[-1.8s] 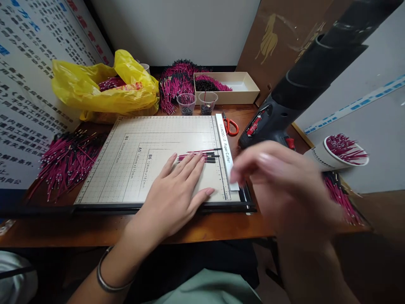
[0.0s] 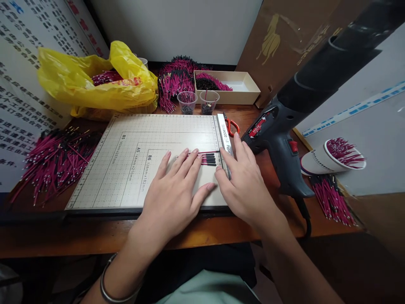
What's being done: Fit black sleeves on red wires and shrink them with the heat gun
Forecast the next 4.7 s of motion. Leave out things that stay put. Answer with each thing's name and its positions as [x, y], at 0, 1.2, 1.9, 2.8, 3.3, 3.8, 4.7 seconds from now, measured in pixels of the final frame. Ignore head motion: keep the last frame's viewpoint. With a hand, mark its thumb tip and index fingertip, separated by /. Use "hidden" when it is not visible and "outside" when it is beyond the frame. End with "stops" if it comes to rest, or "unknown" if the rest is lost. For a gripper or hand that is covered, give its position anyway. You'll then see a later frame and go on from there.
left hand: [213, 183]/[201, 155] [215, 181]/[207, 156] [197, 148]/[197, 149] [199, 150]/[199, 156] [200, 149]/[201, 155] [202, 146]/[200, 153] [218, 157]/[218, 165]
right hand: [218, 166]/[215, 150] [215, 170]/[210, 151] [219, 164]/[212, 153] [219, 162]/[209, 154] [219, 162]/[209, 153] [224, 156]/[216, 150] [228, 157]/[219, 152]

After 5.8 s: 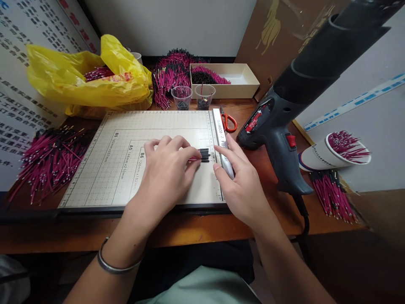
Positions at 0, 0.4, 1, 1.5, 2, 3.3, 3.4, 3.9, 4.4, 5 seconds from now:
red wire with black sleeve: hidden [182, 175] [178, 182] [180, 184] [180, 184] [187, 186] stops
red wire with black sleeve: hidden hidden hidden hidden hidden hidden hidden [187, 163] [177, 174] [180, 174]
left hand: [194, 157]/[198, 161] [187, 171]/[190, 177] [186, 181]/[189, 183] [186, 181]/[189, 186] [187, 183]/[190, 185] [189, 173]/[187, 177] [190, 165]/[189, 168] [194, 159]/[193, 165] [189, 172]/[188, 178] [189, 172]/[190, 178]
right hand: [216, 163]/[210, 146] [214, 166]/[209, 149] [203, 207]/[201, 186] [202, 209]/[200, 188] [202, 208]/[205, 182] [208, 206]/[210, 181] [208, 206]/[211, 180] [208, 206]/[210, 181] [198, 209]/[201, 174] [202, 206]/[201, 178]

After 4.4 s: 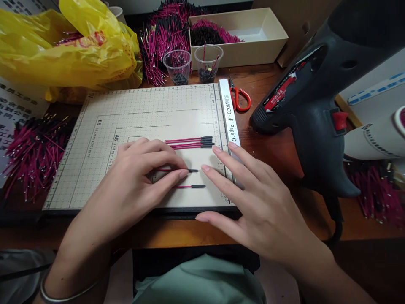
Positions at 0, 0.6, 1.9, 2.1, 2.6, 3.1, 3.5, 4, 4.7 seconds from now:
red wire with black sleeve: hidden hidden hidden hidden [191, 148] [180, 155] stops
left hand: [187, 168]/[186, 174] [187, 169]/[189, 176] [189, 168]/[189, 175] [192, 169]/[192, 175] [192, 148]/[191, 156] [191, 148]/[189, 159] [187, 155]/[186, 160] stops
right hand: [198, 215]/[202, 171] [203, 210]/[203, 175] [205, 206]/[205, 172] [202, 210]/[211, 166] [202, 210]/[219, 158] [199, 195]/[211, 150] [199, 202]/[206, 159] stops

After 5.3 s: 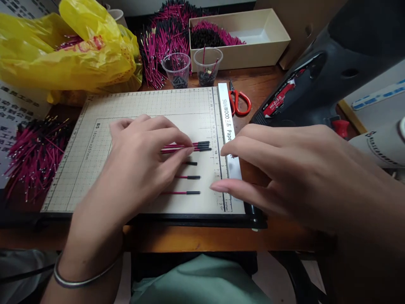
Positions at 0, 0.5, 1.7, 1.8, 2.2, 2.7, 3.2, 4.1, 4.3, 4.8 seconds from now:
red wire with black sleeve: [185, 149] [183, 149] [173, 155] stops
left hand: [190, 145]/[187, 153] [193, 146]/[189, 153] [189, 152]/[183, 159] [186, 151]/[183, 159] [183, 150]/[176, 157] [182, 154]/[179, 159] [182, 154]/[180, 158] [180, 155]/[178, 159] [185, 140]/[180, 147] [232, 50]/[206, 65]
right hand: [211, 187]/[234, 168] [213, 196]/[223, 170] [206, 201]/[212, 162] [206, 200]/[212, 162] [207, 202]/[211, 161] [203, 205]/[210, 165] [200, 214]/[208, 166] [200, 212]/[210, 166] [201, 207]/[211, 164] [205, 191]/[213, 151]

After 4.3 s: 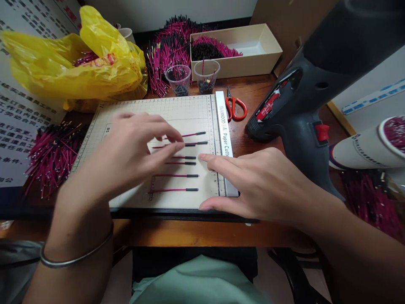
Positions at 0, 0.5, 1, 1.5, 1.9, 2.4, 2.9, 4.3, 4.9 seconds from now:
left hand: [184, 141]/[180, 148] [224, 66]/[203, 77] [184, 139]/[181, 144] [185, 148]/[183, 150] [186, 147]/[183, 153] [187, 148]/[183, 154] [185, 146]/[183, 153] [184, 147]/[179, 152] [187, 147]/[182, 154]
right hand: [198, 202]/[208, 164] [201, 187]/[210, 153] [202, 180]/[214, 146] [197, 187]/[204, 154] [198, 188]/[202, 153] [198, 191]/[201, 152] [196, 190]/[201, 154] [196, 201]/[204, 160] [196, 193]/[204, 161]

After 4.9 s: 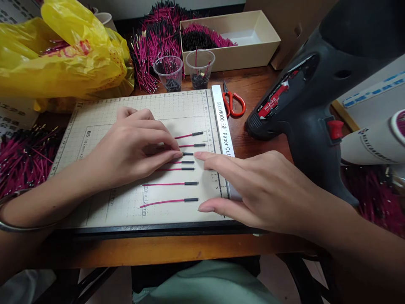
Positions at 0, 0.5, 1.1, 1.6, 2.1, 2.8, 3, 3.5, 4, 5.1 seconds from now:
red wire with black sleeve: [183, 146] [183, 146] [183, 146] [181, 146] [175, 146] [170, 144] stops
left hand: [183, 151]/[178, 158] [182, 151]/[177, 158] [183, 152]/[177, 158] [179, 144]/[173, 148] [175, 143]/[171, 149] [182, 142]/[177, 147] [180, 142]/[175, 148] [179, 142]/[175, 149] [181, 143]/[177, 149] [182, 144]/[179, 149]
right hand: [197, 207]/[202, 165] [192, 202]/[200, 167] [196, 202]/[205, 167] [197, 196]/[206, 166] [205, 177]/[211, 160] [223, 201]/[224, 189] [218, 198]/[223, 186] [209, 201]/[210, 171] [208, 199]/[204, 163] [202, 205]/[202, 184]

